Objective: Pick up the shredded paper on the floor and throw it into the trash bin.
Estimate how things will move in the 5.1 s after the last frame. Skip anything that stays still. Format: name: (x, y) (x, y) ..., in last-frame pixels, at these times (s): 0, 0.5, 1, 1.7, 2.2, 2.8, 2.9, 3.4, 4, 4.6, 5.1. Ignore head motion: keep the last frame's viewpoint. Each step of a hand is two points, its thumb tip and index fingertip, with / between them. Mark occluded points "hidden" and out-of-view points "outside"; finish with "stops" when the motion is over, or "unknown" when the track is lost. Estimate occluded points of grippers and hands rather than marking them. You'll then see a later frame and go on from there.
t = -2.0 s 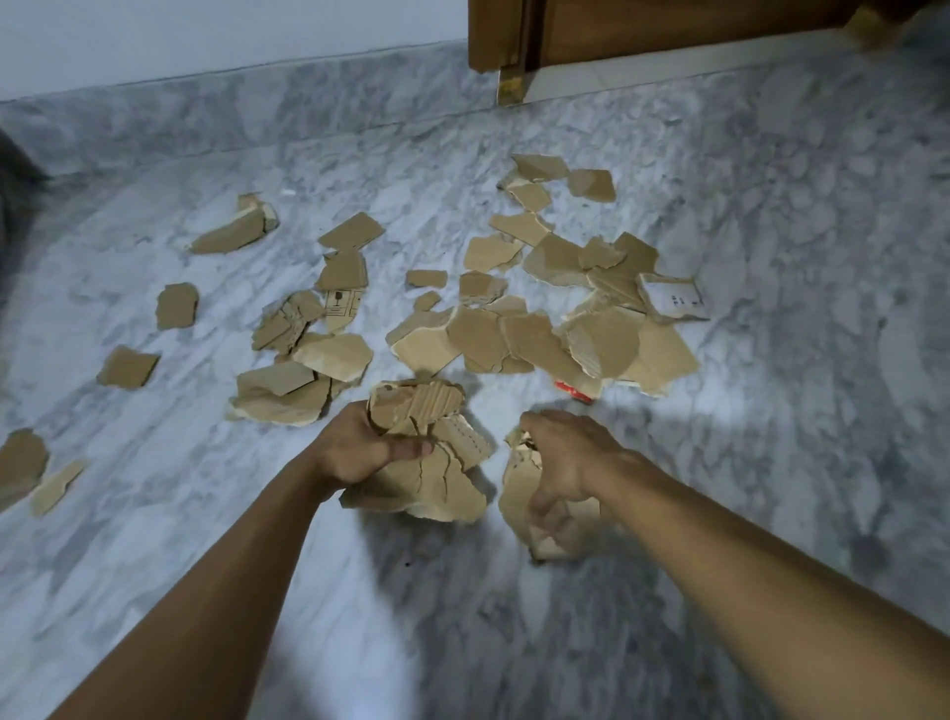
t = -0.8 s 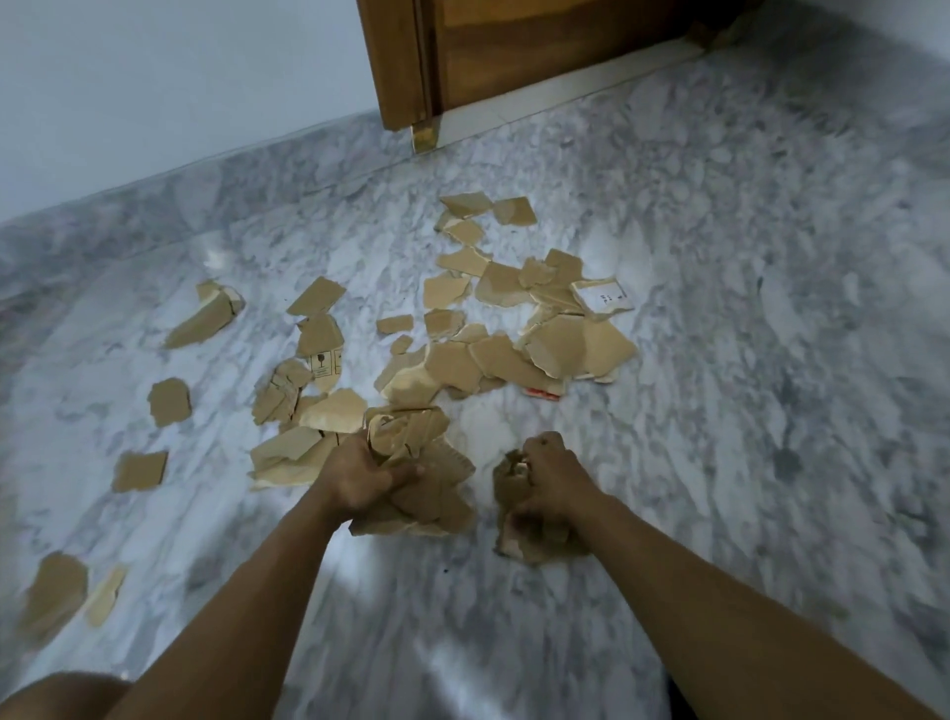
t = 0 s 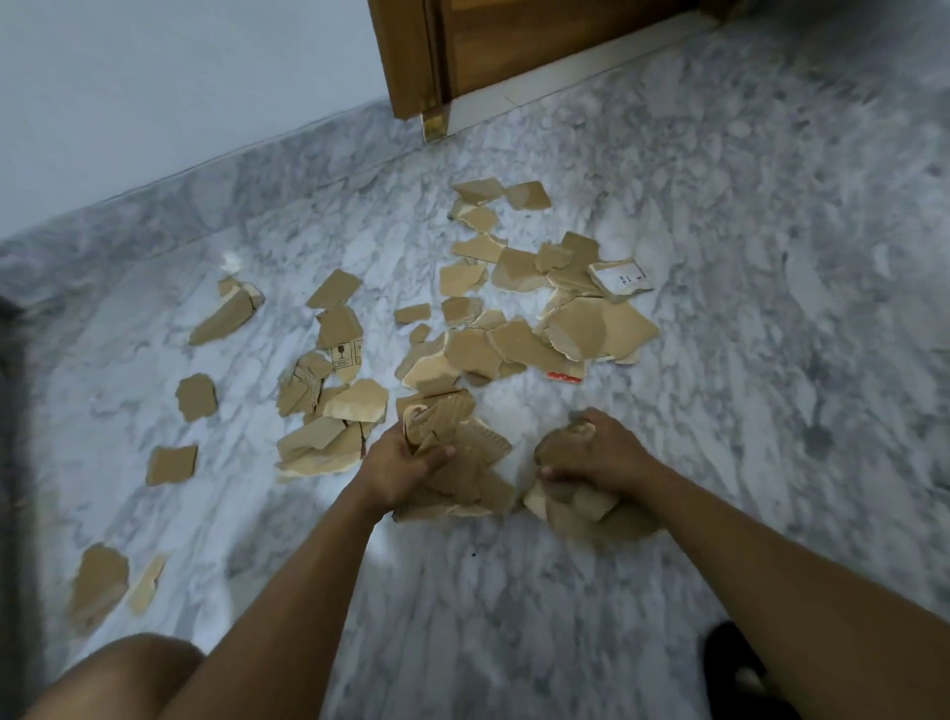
bunch of torn cardboard pieces: (453, 457) (837, 338) outside hidden hidden hidden hidden hidden hidden hidden hidden
bunch of torn cardboard pieces: (582, 487) outside hidden hidden hidden hidden hidden hidden hidden hidden hidden
bunch of brown cardboard scraps: (522, 344) (522, 344) (522, 344) (522, 344) (522, 344) (522, 344) (522, 344) (522, 344) (522, 344) (522, 344) (578, 333)
left hand: (462, 445)/(449, 425) (876, 332)/(888, 327) outside unknown
right hand: (541, 472)/(559, 432) (945, 333)/(925, 341) outside unknown

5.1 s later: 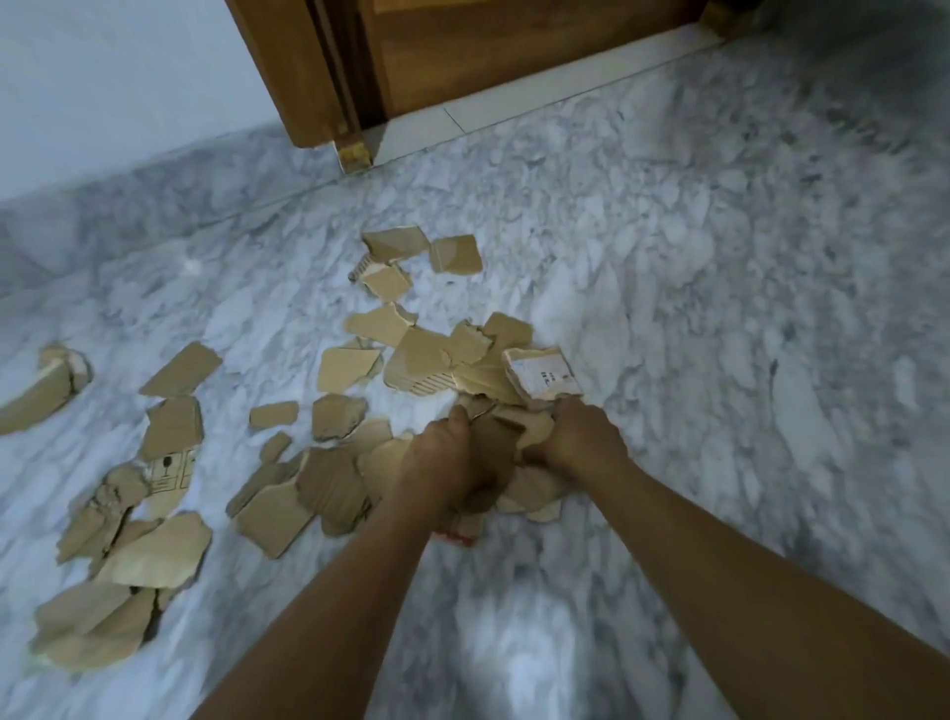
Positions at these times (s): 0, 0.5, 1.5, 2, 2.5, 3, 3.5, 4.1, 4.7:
bunch of brown cardboard scraps: (482, 460) (416, 486) (335, 493) (300, 524) (323, 510) (246, 517) (376, 528) (356, 460) (466, 404)
stack of large cardboard scraps: (534, 460) (549, 445) (503, 475) (385, 517) (452, 469) (431, 541) (507, 484) (501, 404) (572, 411)
left hand: (490, 459)/(457, 415) (419, 501)/(383, 465) (329, 493)/(297, 482) (319, 543)/(299, 478) (316, 531)/(281, 477) (258, 514)/(223, 499) (379, 538)/(372, 480) (380, 462)/(359, 423) (493, 396)/(479, 349)
right hand: (504, 459)/(551, 412) (557, 438)/(571, 420) (461, 502)/(490, 407) (357, 539)/(386, 442) (428, 507)/(460, 440) (416, 577)/(431, 498) (484, 529)/(501, 455) (485, 425)/(491, 380) (564, 417)/(568, 365)

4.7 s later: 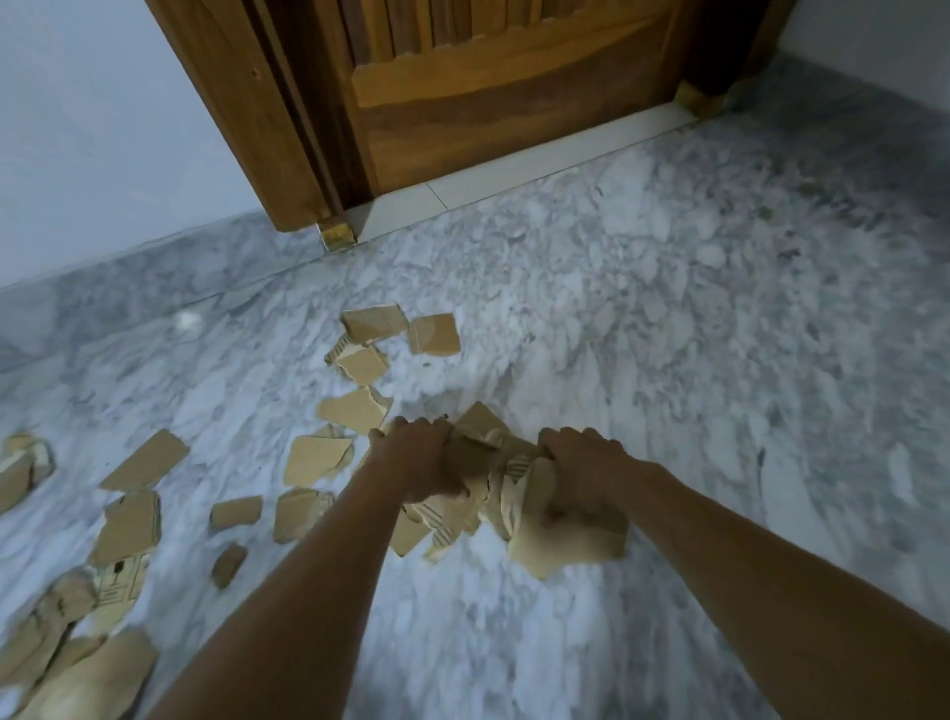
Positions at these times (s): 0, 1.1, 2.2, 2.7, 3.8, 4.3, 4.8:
bunch of brown cardboard scraps: (438, 502) (307, 582) (88, 630) (75, 612) (387, 414) outside hidden
stack of large cardboard scraps: (549, 512) (447, 518) (281, 585) (269, 561) (485, 412) hidden hidden
left hand: (466, 495)/(454, 440) (313, 589)/(279, 527) (104, 627)/(81, 594) (89, 598)/(53, 582) (421, 392)/(422, 377) unknown
right hand: (540, 520)/(545, 460) (424, 538)/(462, 452) (272, 581)/(301, 540) (245, 600)/(275, 519) (506, 402)/(516, 371) unknown

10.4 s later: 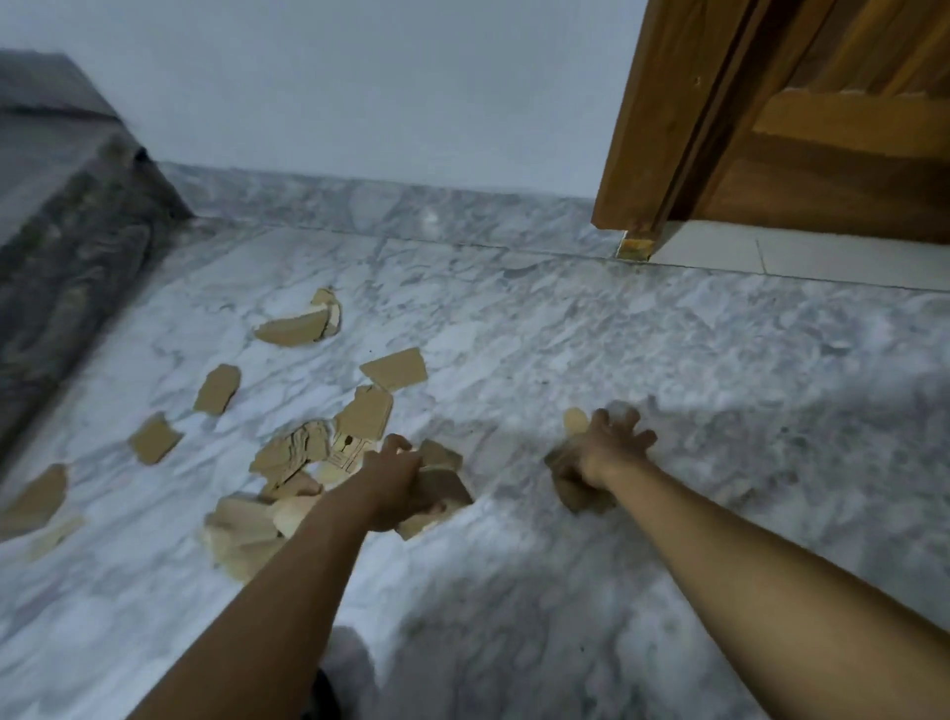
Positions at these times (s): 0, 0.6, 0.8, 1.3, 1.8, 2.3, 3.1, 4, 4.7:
bunch of small cardboard scraps: (433, 487) (434, 486) (420, 481) (346, 428) (386, 429) (332, 377) (274, 443) (315, 459) (282, 438)
bunch of small cardboard scraps: (576, 468) (579, 470) (554, 479) (410, 484) (423, 488) (422, 483) (411, 496) (394, 394) (375, 398)
left hand: (434, 506)/(425, 474) (436, 516)/(434, 474) (417, 495)/(413, 481) (336, 441)/(325, 438) (379, 441)/(379, 413) (347, 393)/(335, 366) (267, 465)/(254, 423) (305, 474)/(297, 434) (281, 454)/(257, 423)
right hand: (570, 452)/(602, 411) (576, 463)/(609, 427) (524, 483)/(553, 469) (421, 501)/(426, 450) (424, 481)/(431, 445) (414, 473)/(430, 453) (409, 492)/(419, 467) (391, 408)/(390, 362) (370, 407)/(377, 369)

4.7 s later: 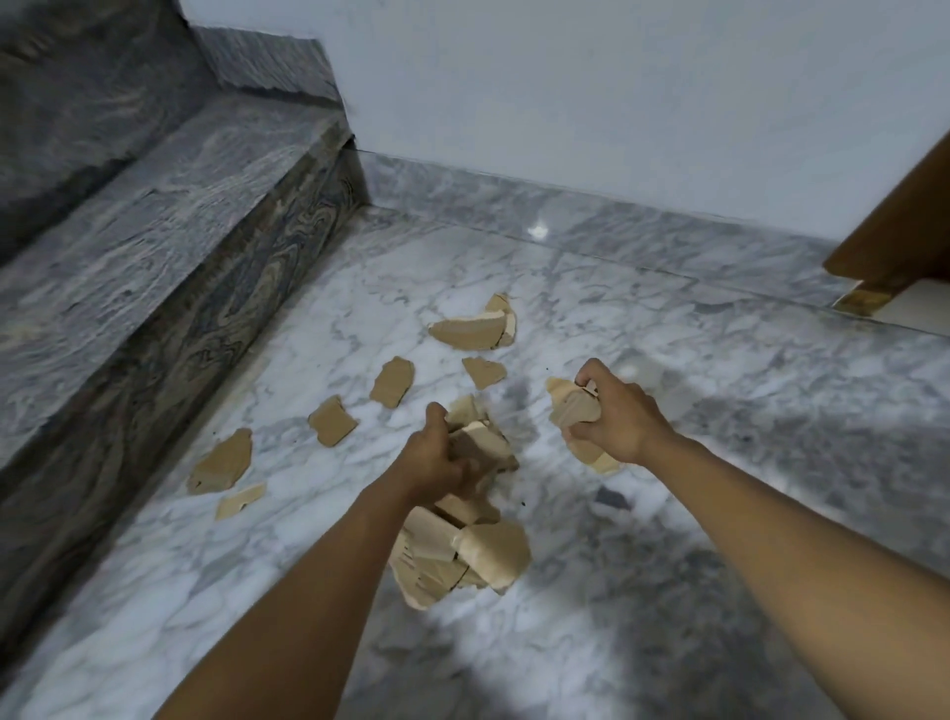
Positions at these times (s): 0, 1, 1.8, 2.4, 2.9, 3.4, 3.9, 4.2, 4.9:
bunch of small cardboard scraps: (478, 445) (399, 532) (351, 479) (417, 398) (420, 394) (346, 433) (348, 429) (349, 433) (352, 439)
bunch of small cardboard scraps: (582, 423) (516, 524) (488, 499) (503, 460) (492, 391) (471, 394) (470, 384) (475, 330) (474, 335)
left hand: (471, 460)/(449, 423) (384, 545)/(382, 514) (340, 499)/(338, 482) (410, 405)/(398, 367) (407, 402)/(410, 384) (342, 448)/(333, 411) (343, 447)/(313, 407) (347, 450)/(313, 407) (345, 452)/(335, 426)
right hand: (566, 430)/(581, 391) (502, 554)/(513, 511) (466, 529)/(473, 477) (484, 459)/(498, 425) (474, 407)/(494, 362) (458, 412)/(469, 365) (449, 396)/(462, 348) (457, 336)/(492, 294) (455, 349)/(497, 309)

